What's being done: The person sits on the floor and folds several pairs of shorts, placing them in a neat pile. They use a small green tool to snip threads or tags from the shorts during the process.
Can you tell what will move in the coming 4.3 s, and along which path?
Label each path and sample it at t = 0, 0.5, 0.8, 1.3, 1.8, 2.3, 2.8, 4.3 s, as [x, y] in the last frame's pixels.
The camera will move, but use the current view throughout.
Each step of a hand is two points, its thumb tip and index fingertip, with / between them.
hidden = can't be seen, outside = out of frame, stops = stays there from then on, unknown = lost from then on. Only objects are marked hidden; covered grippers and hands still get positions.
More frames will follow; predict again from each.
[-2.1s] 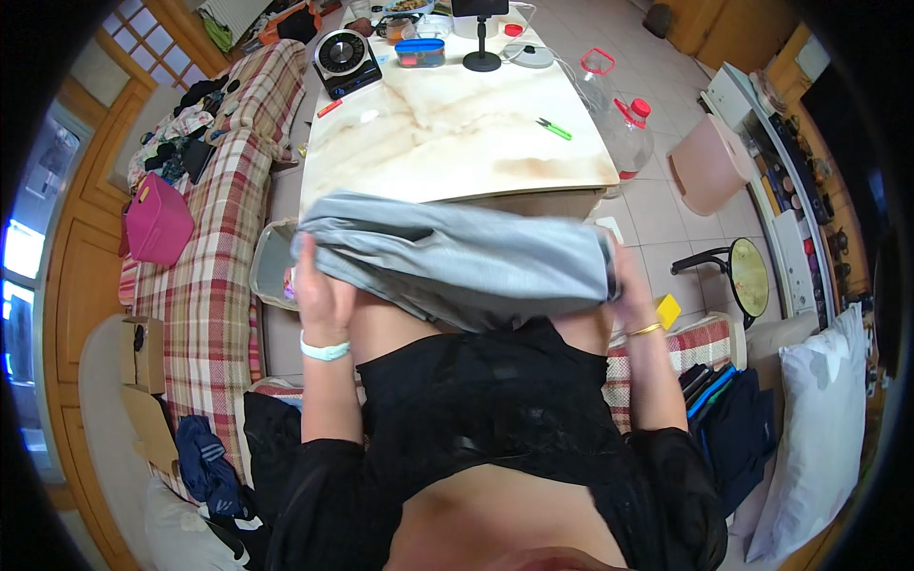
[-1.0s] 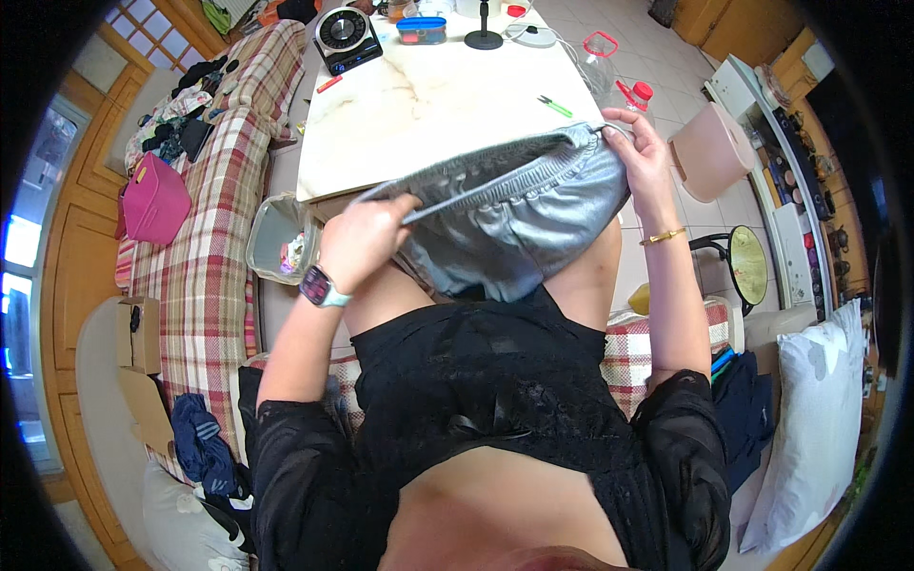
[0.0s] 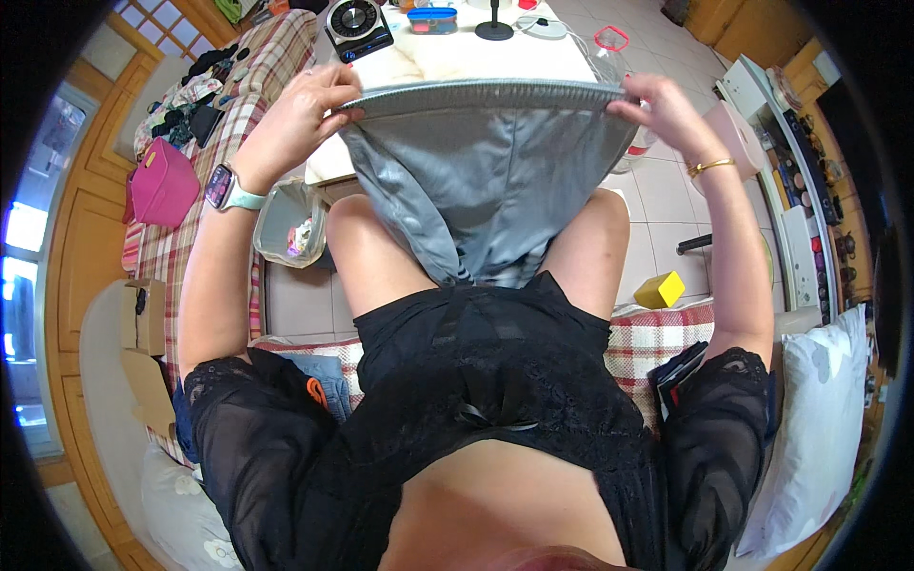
light grey satin shorts: [486, 171] [491, 132] [483, 145] [481, 156] [482, 181] [486, 143] [491, 145] [467, 400]
left hand: [347, 113]/[354, 96] [347, 94]/[339, 86] [361, 97]/[349, 86] [364, 108]/[381, 81] [362, 139]/[378, 114] [364, 92]/[363, 83] [461, 100]/[464, 99] [326, 464]/[383, 453]
right hand: [613, 108]/[631, 105] [631, 88]/[652, 85] [611, 83]/[634, 90] [602, 74]/[621, 96] [576, 106]/[585, 114] [585, 81]/[590, 61] [517, 76]/[525, 79] [477, 357]/[440, 331]

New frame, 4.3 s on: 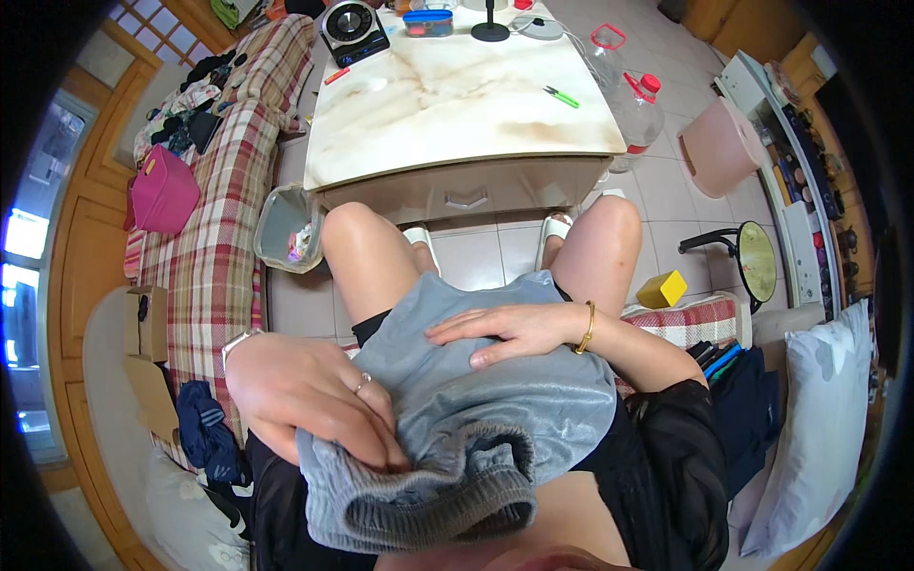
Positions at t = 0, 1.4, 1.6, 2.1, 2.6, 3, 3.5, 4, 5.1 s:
light grey satin shorts: [464, 407] [479, 208] [426, 148] [254, 295] [197, 403] [287, 422] stops
black lace garment: hidden hidden hidden hidden hidden outside outside outside [395, 532]
left hand: [322, 475]/[379, 462] [374, 171]/[376, 148] [311, 158]/[308, 132] [159, 377]/[141, 361] [200, 502]/[190, 503] [349, 486]/[333, 488] [295, 399]/[271, 394] [435, 480]/[413, 465] [465, 511]/[438, 491]
right hand: [475, 362]/[437, 336] [609, 172]/[589, 160] [569, 108]/[572, 82] [311, 168]/[303, 155] [209, 330]/[203, 324] [354, 348]/[347, 348] [369, 299]/[368, 289] stops

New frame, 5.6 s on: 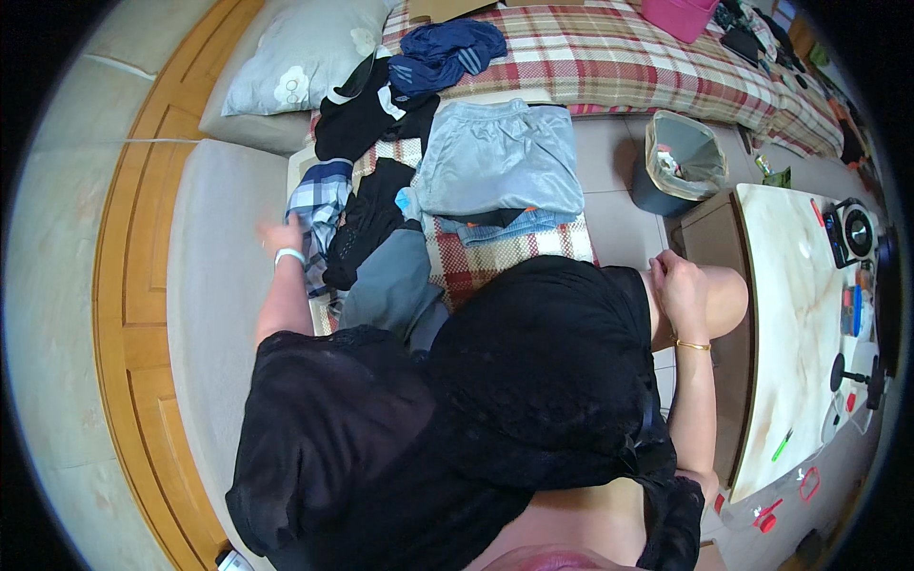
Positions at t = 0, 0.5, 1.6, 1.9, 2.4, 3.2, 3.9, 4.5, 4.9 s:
blue and white plaid shorts: [320, 211] [278, 123] [739, 358] [732, 443] [722, 402] [745, 363] [751, 407] [690, 378] [685, 378]
left hand: [297, 213]/[270, 221] [228, 81]/[234, 81] [679, 404]/[705, 410] [754, 368]/[774, 359] [744, 396]/[757, 399] [794, 203]/[801, 209] [726, 88]/[746, 111] [690, 340]/[699, 342] [658, 375]/[668, 375]
right hand: [657, 261]/[665, 268] [657, 259]/[664, 264] [811, 389]/[807, 342] [795, 467]/[803, 432] [742, 407]/[748, 389] [775, 513]/[770, 497] outside [670, 462]/[679, 458] [638, 447]/[648, 443]

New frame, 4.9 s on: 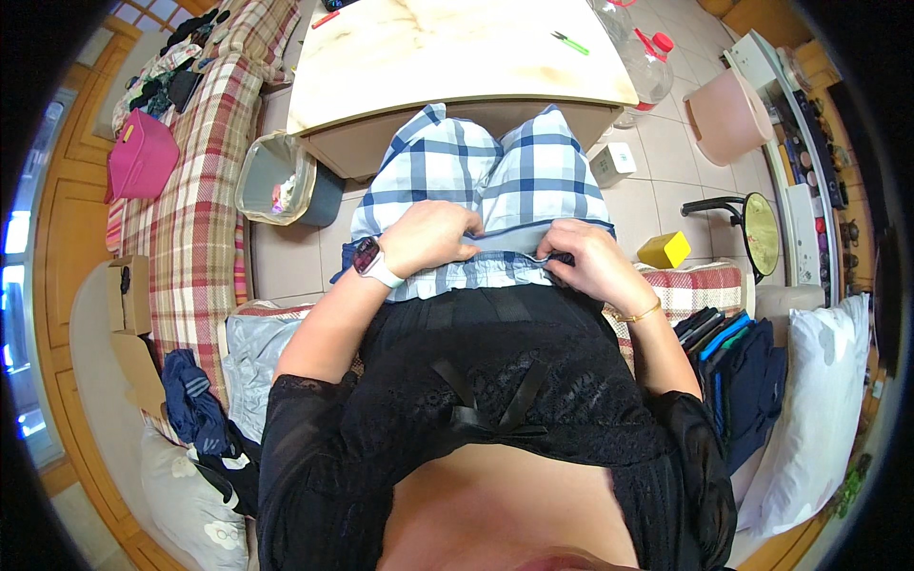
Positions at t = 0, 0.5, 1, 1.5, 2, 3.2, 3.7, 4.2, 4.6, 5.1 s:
blue and white plaid shorts: [483, 200] [472, 191] [476, 191] [491, 189] [489, 165] [441, 27] [530, 65] [468, 39] [510, 72] [469, 186]
left hand: [474, 243]/[475, 228] [433, 65]/[424, 59] [428, 94]/[417, 80] [409, 218]/[410, 189] [318, 206]/[312, 190] unknown
right hand: [555, 264]/[551, 253] [563, 265]/[572, 268] [595, 215]/[592, 162] [623, 196]/[603, 176] [640, 112]/[643, 109] unknown

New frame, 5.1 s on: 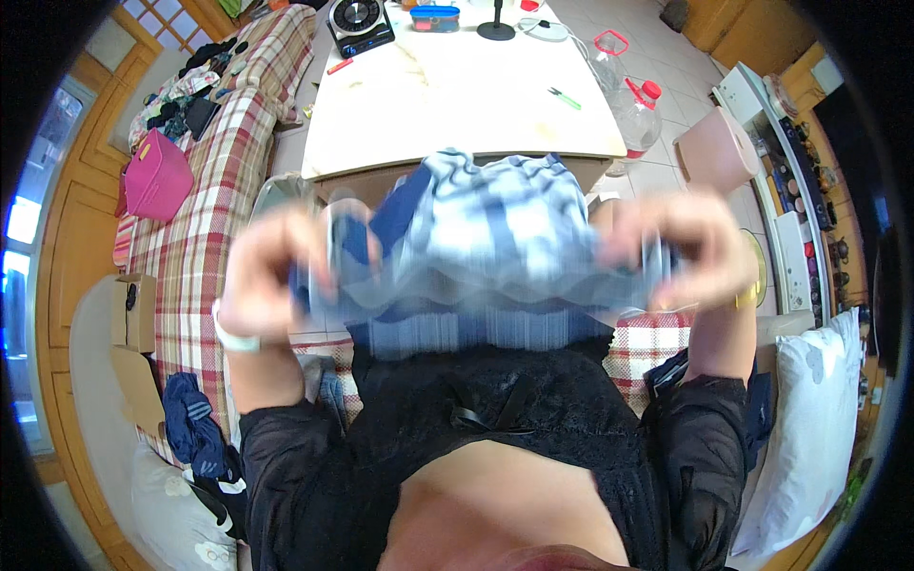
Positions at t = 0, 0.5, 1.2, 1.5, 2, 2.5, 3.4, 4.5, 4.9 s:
blue and white plaid shorts: [486, 250] [493, 400] [497, 401] [499, 401] [506, 379] [492, 264] [493, 190] [206, 360] [198, 392]
left hand: [325, 301]/[333, 269] [486, 523]/[571, 496] unknown
right hand: [656, 303]/[614, 242] [656, 390]/[592, 383] [467, 282]/[449, 270] [468, 380]/[435, 363] [493, 337]/[460, 331] [514, 295]/[491, 298] [626, 149]/[593, 137] [216, 178]/[214, 167] [163, 290]/[162, 283]

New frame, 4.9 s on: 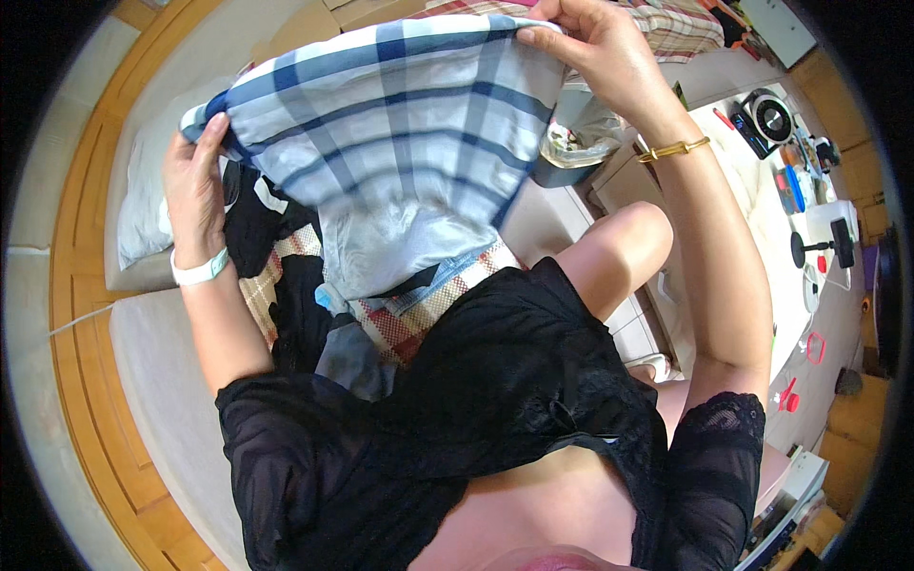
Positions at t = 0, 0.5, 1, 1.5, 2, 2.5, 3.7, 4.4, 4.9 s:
blue and white plaid shorts: [393, 121] [408, 221] [410, 213] stops
dark teal-grey shorts: [354, 357] [354, 357] [354, 357] [354, 357] [354, 357] [370, 411] [720, 308] [702, 302] [668, 284]
left hand: [225, 120]/[226, 108] [355, 315]/[345, 296] [388, 241]/[371, 209] [347, 202]/[315, 190] [327, 217]/[308, 201] [346, 399]/[319, 381] [744, 358]/[753, 357] [676, 298]/[680, 264] [652, 212]/[658, 188]
right hand: [532, 41]/[538, 38] [521, 247]/[514, 242] [594, 251]/[598, 250] [594, 249]/[597, 249] [600, 248]/[602, 247] [597, 253]/[601, 254] [731, 281]/[703, 246] [730, 323]/[729, 286] [664, 334]/[669, 309]

